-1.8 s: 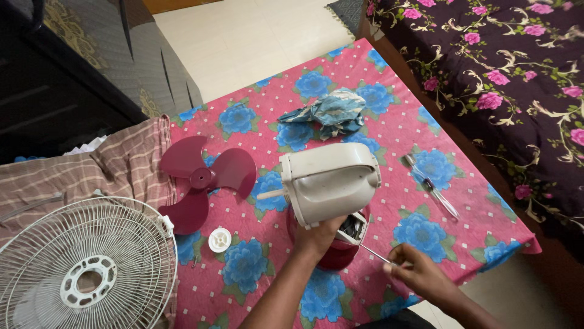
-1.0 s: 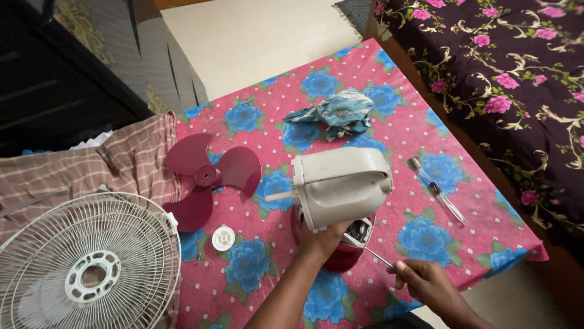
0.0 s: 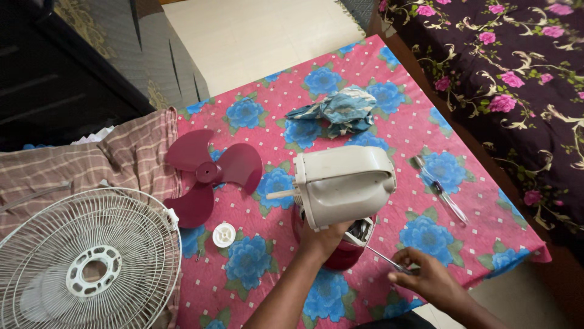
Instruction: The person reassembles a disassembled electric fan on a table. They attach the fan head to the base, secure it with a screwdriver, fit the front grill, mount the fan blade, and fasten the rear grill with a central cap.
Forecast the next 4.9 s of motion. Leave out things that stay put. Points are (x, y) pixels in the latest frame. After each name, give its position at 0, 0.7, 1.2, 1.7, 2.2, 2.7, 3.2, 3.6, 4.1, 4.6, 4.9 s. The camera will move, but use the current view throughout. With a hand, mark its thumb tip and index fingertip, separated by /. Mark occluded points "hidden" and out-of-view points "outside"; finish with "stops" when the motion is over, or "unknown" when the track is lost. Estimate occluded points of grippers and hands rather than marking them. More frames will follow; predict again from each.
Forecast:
fan body with white motor head and maroon base: (342, 199) (347, 201) (347, 199) (349, 200) (314, 189) (310, 191) (294, 203) (294, 199) (308, 194) (318, 181) (326, 179)
screwdriver: (397, 266) (394, 267) (410, 251) (401, 220) (374, 183) stops
left hand: (362, 212)/(355, 194) (363, 213)/(360, 197) (367, 211)/(363, 194) (359, 222)/(355, 201) (328, 203)/(325, 192) (328, 199)/(326, 187) (317, 240)/(293, 193) (304, 245)/(311, 204) (318, 258)/(284, 202) (340, 239)/(284, 208) (315, 223)/(285, 197)
right hand: (394, 272)/(397, 267) (390, 270)/(392, 271) (410, 258)/(408, 258) (398, 222)/(398, 211) (370, 179)/(368, 165) (339, 218)/(340, 135) (311, 240)/(316, 152) (291, 234)/(320, 145) (313, 242)/(319, 150) (336, 216)/(340, 133) (349, 205)/(347, 128)

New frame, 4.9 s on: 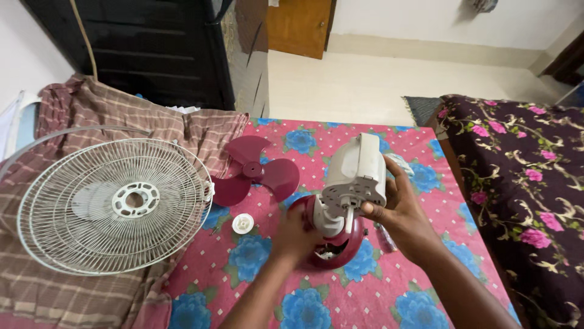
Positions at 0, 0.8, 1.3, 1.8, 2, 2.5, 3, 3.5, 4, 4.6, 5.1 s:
fan body with white motor head and maroon base: (349, 194) (348, 190) (343, 180) (346, 174) (346, 174) (345, 180) (341, 182) stops
left hand: (321, 232)/(306, 201) (354, 184)/(334, 144) (348, 148)/(330, 133) (348, 138)/(333, 132) (348, 137)/(332, 131) (348, 140)/(334, 131) (338, 211)/(319, 178) (325, 240)/(310, 197) (328, 235)/(312, 195) stops
right hand: (364, 204)/(383, 158) (361, 194)/(379, 144) (359, 166)/(369, 131) (363, 153)/(370, 124) (361, 153)/(370, 126) (361, 155)/(368, 130) (333, 225)/(344, 192) (331, 241)/(342, 196) (352, 231)/(363, 205) (372, 228)/(368, 226) (371, 227)/(368, 223)

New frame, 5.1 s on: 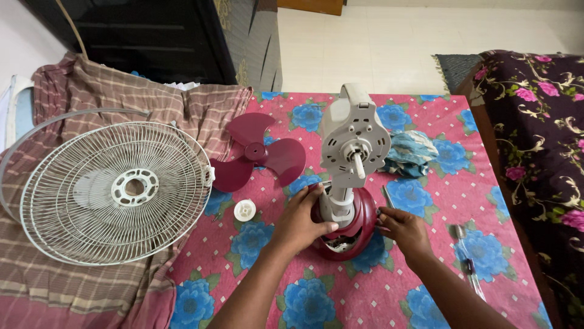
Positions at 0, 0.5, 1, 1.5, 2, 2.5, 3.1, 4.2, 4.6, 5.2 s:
left hand: (335, 228)/(318, 184) (335, 228)/(318, 185) (334, 227)/(318, 185) (335, 230)/(317, 185) (333, 231)/(318, 186) (331, 233)/(319, 188) (331, 234)/(319, 185) (332, 234)/(319, 184) (320, 222)/(307, 189) (171, 235)/(180, 231)
right hand: (384, 215)/(380, 210) (382, 221)/(379, 214) (380, 218)/(374, 214) (381, 215)/(376, 214) (373, 216)/(377, 212) (385, 216)/(381, 209) (382, 217)/(379, 207) (389, 211)/(385, 213) (391, 224)/(382, 225) (390, 230)/(382, 231)

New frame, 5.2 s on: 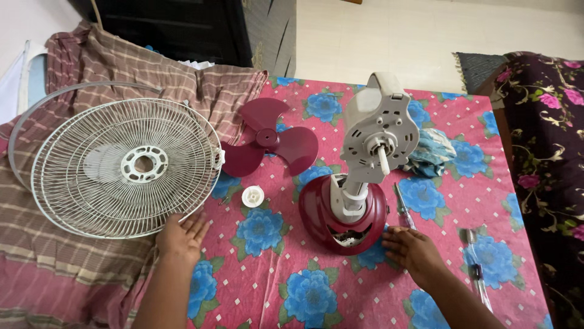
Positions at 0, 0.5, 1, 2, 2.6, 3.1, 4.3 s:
white wire fan grill with slotted hub: (143, 164) (137, 118) (331, 138) (418, 136) (416, 158) (393, 151) (408, 145)
left hand: (181, 214)/(190, 211) (170, 214)/(177, 207) (233, 238)/(238, 225) (300, 196)/(286, 216) (287, 150)/(288, 137) (262, 136)/(264, 164) (276, 143)/(280, 167)
right hand: (401, 230)/(392, 231) (426, 209)/(415, 207) outside/(524, 146) (580, 163)/(562, 147) (580, 156)/(554, 143) (569, 169)/(545, 156) (568, 129)/(541, 126)

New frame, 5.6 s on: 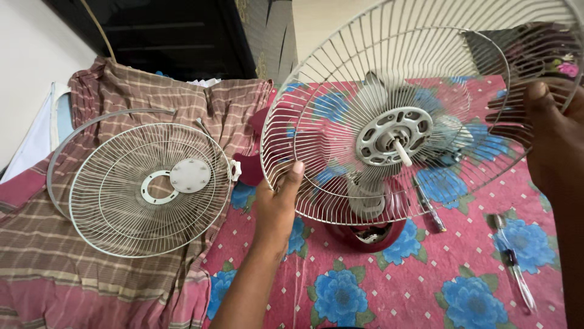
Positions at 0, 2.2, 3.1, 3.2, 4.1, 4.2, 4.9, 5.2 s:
white plastic ring lock nut: (235, 170) (240, 174) (409, 234) (434, 220) (425, 199) (426, 189) (383, 141) (382, 140)
left hand: (299, 166)/(303, 172) (245, 182)/(239, 177) (407, 267)/(406, 248) (431, 259)/(435, 235) (338, 230)/(335, 206) (310, 210)/(298, 185) (282, 100)/(290, 92) (280, 100)/(289, 91)

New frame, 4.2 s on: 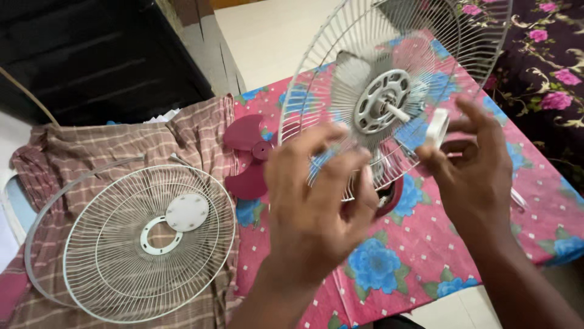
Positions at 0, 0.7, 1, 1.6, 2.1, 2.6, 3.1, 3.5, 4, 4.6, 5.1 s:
white plastic ring lock nut: (437, 130) (383, 102) stops
left hand: (368, 172)/(358, 149) (291, 88)/(293, 80) (290, 88)/(293, 79) (290, 92)/(292, 82) stops
right hand: (419, 151)/(452, 108) (371, 124)/(398, 84) (366, 117)/(400, 91) (375, 110)/(401, 91) (365, 122)/(398, 81) (368, 123)/(394, 88) (370, 123)/(392, 90) (379, 105)/(401, 103) (370, 129)/(402, 114) (378, 131)/(402, 144) (371, 133)/(399, 99)

